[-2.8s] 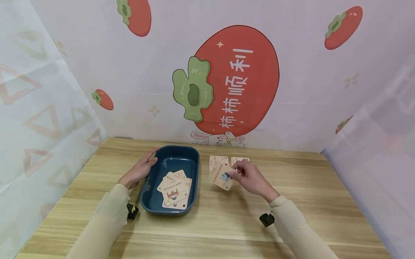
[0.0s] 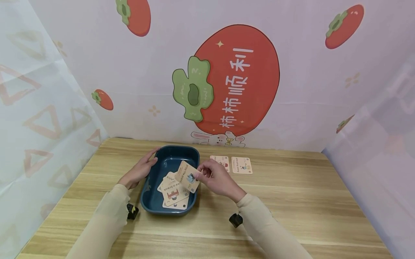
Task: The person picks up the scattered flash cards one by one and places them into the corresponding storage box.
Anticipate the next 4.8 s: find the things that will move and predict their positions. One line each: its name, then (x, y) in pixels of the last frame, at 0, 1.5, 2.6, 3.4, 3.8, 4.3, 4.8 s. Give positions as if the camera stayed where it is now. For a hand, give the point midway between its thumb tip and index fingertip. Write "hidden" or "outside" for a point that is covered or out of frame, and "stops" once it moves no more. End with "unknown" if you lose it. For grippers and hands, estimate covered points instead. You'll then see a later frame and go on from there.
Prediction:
flash card with blue piano picture: (188, 176) (176, 198) stops
right hand: (195, 176) (197, 181) (231, 177) (244, 168) stops

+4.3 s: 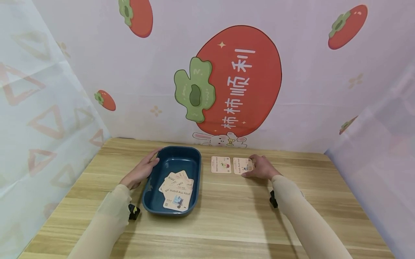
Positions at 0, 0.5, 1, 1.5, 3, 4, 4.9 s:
flash card with cartoon child: (243, 166) (243, 166) (245, 168) (247, 170) (242, 177) (222, 173) (201, 169)
right hand: (246, 167) (246, 168) (249, 168) (254, 168) (252, 178) (233, 176) (213, 172)

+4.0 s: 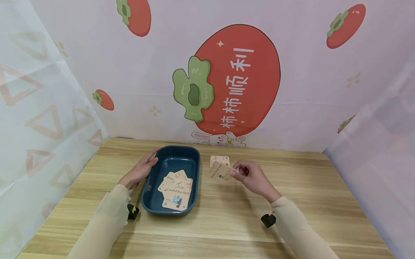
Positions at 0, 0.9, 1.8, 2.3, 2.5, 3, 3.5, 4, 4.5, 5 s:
flash card with cartoon child: (221, 172) (200, 169) (189, 171) (189, 174) (188, 182) (177, 191) stops
right hand: (231, 175) (212, 171) (201, 173) (198, 177) (199, 178) (203, 177) (215, 173) (222, 171) (225, 170) (225, 168)

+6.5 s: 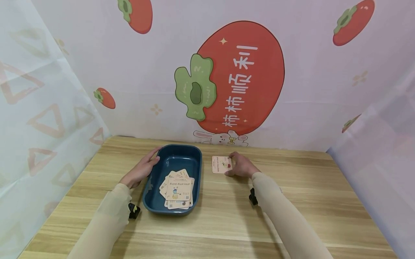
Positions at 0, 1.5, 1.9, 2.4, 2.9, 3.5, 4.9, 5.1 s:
flash card with red and green picture: (222, 165) (223, 174) (225, 173) (225, 171) (225, 172) (228, 176) (233, 179) (233, 180)
right hand: (228, 166) (231, 175) (233, 177) (226, 172) (227, 172) (229, 176) (243, 177) (243, 177)

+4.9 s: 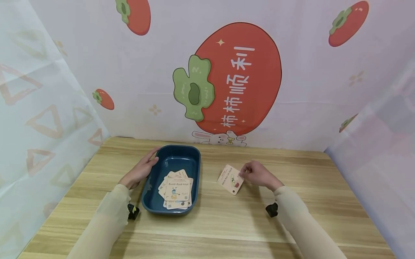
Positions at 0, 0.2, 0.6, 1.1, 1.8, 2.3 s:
flash card with red and green picture: (231, 179) (231, 180) (227, 173) (216, 166) (193, 165) (190, 172)
right hand: (242, 177) (242, 177) (239, 172) (229, 166) (207, 165) (200, 170)

